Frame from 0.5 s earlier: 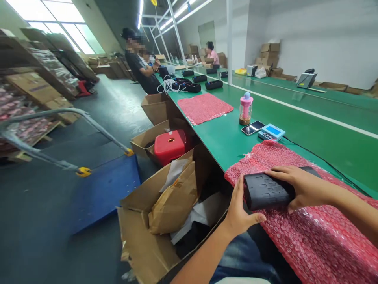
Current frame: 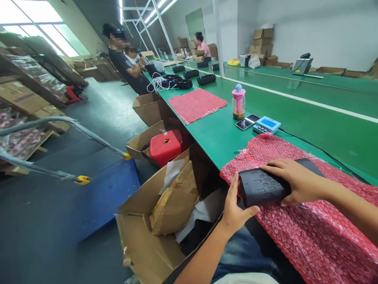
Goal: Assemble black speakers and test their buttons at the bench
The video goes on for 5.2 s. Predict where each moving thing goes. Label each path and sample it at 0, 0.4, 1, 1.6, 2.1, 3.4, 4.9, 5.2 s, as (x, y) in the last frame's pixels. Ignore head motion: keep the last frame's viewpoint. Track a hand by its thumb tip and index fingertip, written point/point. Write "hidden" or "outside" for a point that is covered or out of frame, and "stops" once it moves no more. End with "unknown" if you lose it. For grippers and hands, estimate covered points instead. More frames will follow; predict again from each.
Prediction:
black speaker grille panel: (264, 185) (267, 186) (260, 181) (270, 168) (375, 135) (359, 126) (371, 129) (368, 129)
black speaker housing with drivers: (264, 197) (267, 199) (263, 191) (277, 176) outside (377, 122) outside outside
right hand: (282, 200)/(258, 168) (280, 196)/(259, 170) (276, 195)/(258, 161) (356, 124)/(345, 123) unknown

